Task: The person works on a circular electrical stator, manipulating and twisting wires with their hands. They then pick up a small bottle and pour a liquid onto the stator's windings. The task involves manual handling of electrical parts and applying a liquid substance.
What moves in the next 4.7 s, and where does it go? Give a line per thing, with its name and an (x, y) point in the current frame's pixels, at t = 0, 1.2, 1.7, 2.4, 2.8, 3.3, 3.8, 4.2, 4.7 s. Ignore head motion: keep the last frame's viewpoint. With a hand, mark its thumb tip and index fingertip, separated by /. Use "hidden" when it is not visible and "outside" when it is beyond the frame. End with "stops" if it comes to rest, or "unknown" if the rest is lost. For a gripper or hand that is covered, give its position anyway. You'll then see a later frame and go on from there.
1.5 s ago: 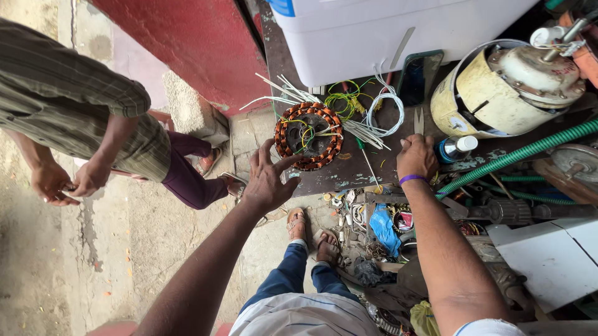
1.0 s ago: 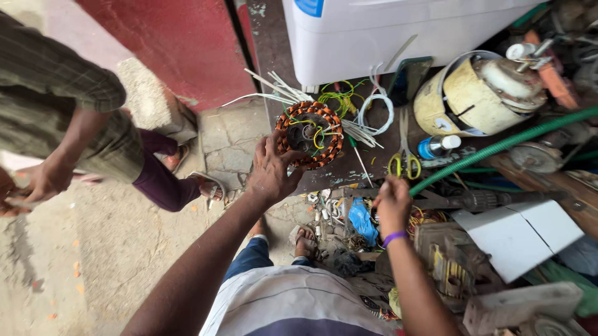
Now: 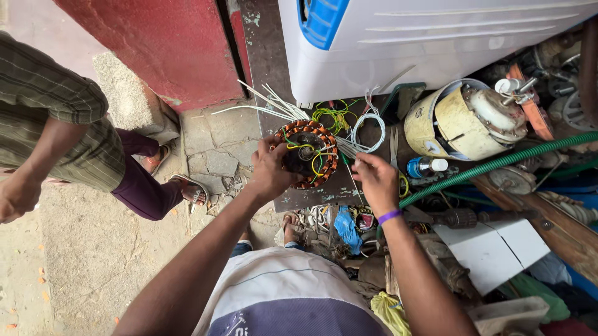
round stator with copper windings: (306, 154) (298, 145) stops
left hand: (301, 176)/(292, 143) (268, 164)/(254, 156) (270, 209)/(262, 195) (308, 182)/(305, 177) stops
right hand: (357, 162)/(356, 155) (312, 165)/(313, 161) (308, 170)/(311, 168) (310, 171)/(311, 169) (316, 177)/(308, 170) (316, 172)/(311, 169) (317, 172)/(316, 164) (317, 179)/(311, 170) (315, 183)/(311, 176)

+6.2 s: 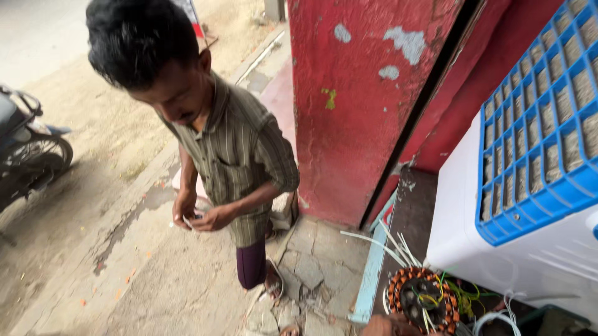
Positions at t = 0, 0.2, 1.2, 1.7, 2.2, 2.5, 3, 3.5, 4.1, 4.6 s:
left hand: outside/(412, 332) outside/(415, 335) outside/(410, 330) outside/(411, 330) outside/(409, 331) outside/(409, 331) outside/(407, 332) outside/(395, 329) outside outside
right hand: (412, 327)/(417, 323) outside outside/(424, 334) outside outside/(432, 333) outside/(434, 330) outside/(437, 324) outside/(430, 328) outside/(410, 331) outside/(417, 318)

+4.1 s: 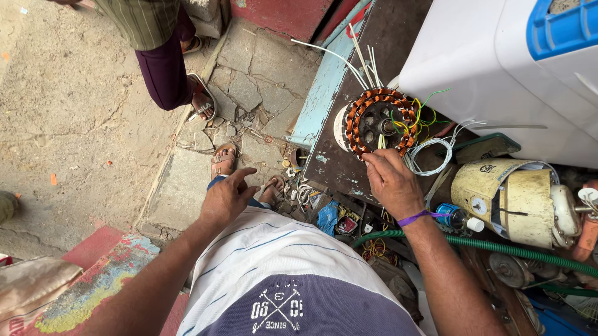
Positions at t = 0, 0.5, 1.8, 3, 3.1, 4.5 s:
round stator with copper windings: (380, 124) (380, 124) (380, 124) (380, 124) (380, 124) (396, 131)
left hand: (256, 190)/(253, 172) (263, 188)/(258, 171) (255, 193)/(249, 171) (320, 177)/(318, 170) (344, 174)/(344, 165) (342, 172)/(370, 162)
right hand: (367, 165)/(365, 156) (367, 160)/(374, 143) (364, 169)/(368, 143) (375, 171)/(395, 152) (374, 171)/(393, 152) (366, 172)/(369, 167)

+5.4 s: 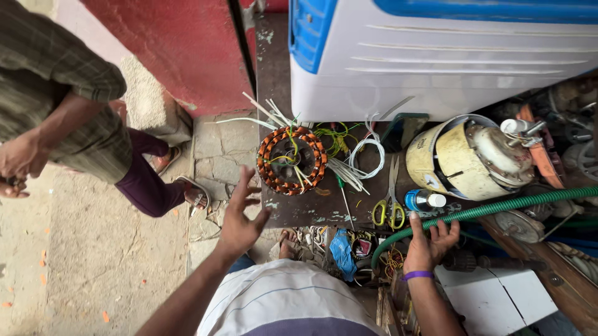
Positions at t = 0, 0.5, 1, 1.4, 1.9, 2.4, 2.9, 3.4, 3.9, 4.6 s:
round stator with copper windings: (292, 161) (292, 161) (292, 161) (292, 161) (292, 161) (312, 172) (289, 210) (263, 242) (256, 247) (259, 244)
small dark bottle with blue label: (419, 201) (410, 210) (322, 282) (318, 242) (330, 236) (355, 282) (382, 285) (372, 293) (371, 290) (374, 280)
white bottle cap: (436, 201) (428, 217) (317, 258) (224, 233) hidden hidden hidden hidden hidden hidden
left hand: (267, 208)/(242, 167) (241, 199)/(241, 175) (329, 270)/(344, 246) (254, 239)/(244, 230) (213, 238)/(223, 226) (327, 173)/(332, 152) (328, 191)/(316, 178) (300, 193)/(297, 187) (300, 199)/(291, 200) (302, 196)/(296, 195)
right hand: (413, 218)/(454, 221) (397, 214)/(429, 205) (328, 291)/(316, 255) (307, 253)/(329, 218) (319, 242)/(345, 214) (345, 291)/(363, 255) (358, 297)/(394, 256) (359, 306)/(375, 260) (362, 305)/(373, 258) (367, 299)/(377, 249)

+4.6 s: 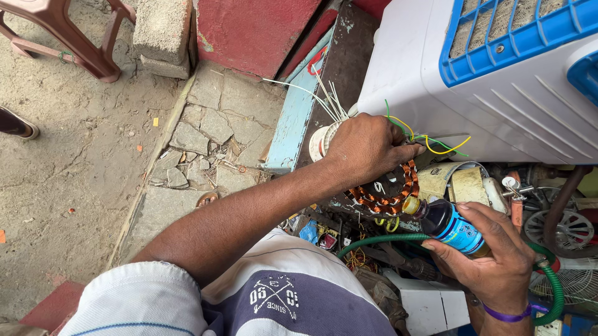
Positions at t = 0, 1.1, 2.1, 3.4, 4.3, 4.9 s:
round stator with copper windings: (379, 175) (387, 180) (391, 183) (387, 184) (392, 177) (393, 181)
small dark bottle with blue label: (455, 229) (471, 223) (469, 220) (476, 220) (470, 219) (476, 215)
left hand: (422, 153)/(396, 153) (413, 156)/(393, 162) (422, 163)/(407, 162) (417, 165)/(401, 165) (423, 164)/(409, 159) (419, 159)/(411, 148)
right hand: (427, 247)/(462, 209) (442, 235)/(483, 205) (440, 232)/(476, 203) (448, 231)/(487, 201) (443, 231)/(479, 200) (449, 225)/(484, 196)

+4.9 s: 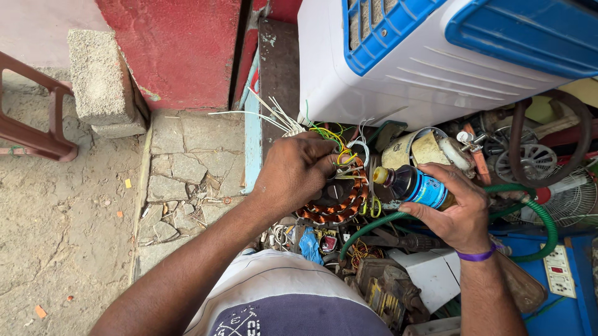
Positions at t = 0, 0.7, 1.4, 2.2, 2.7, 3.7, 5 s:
round stator with copper windings: (330, 185) (330, 186) (329, 186) (334, 194) (329, 193) (311, 162) (304, 170)
small dark bottle with blue label: (421, 189) (422, 193) (418, 188) (408, 189) (409, 191) hidden (538, 161)
left hand: (345, 158)/(337, 148) (343, 159)/(340, 150) (340, 171)/(341, 154) (357, 180)/(332, 182) (357, 178)/(346, 170) (320, 160)/(326, 147) (312, 164)/(303, 158)
right hand: (402, 206)/(423, 169) (403, 213)/(419, 174) (399, 209)/(414, 167) (392, 210)/(402, 169) (394, 209)/(403, 171) (308, 168)/(314, 148) (503, 210)/(510, 138)

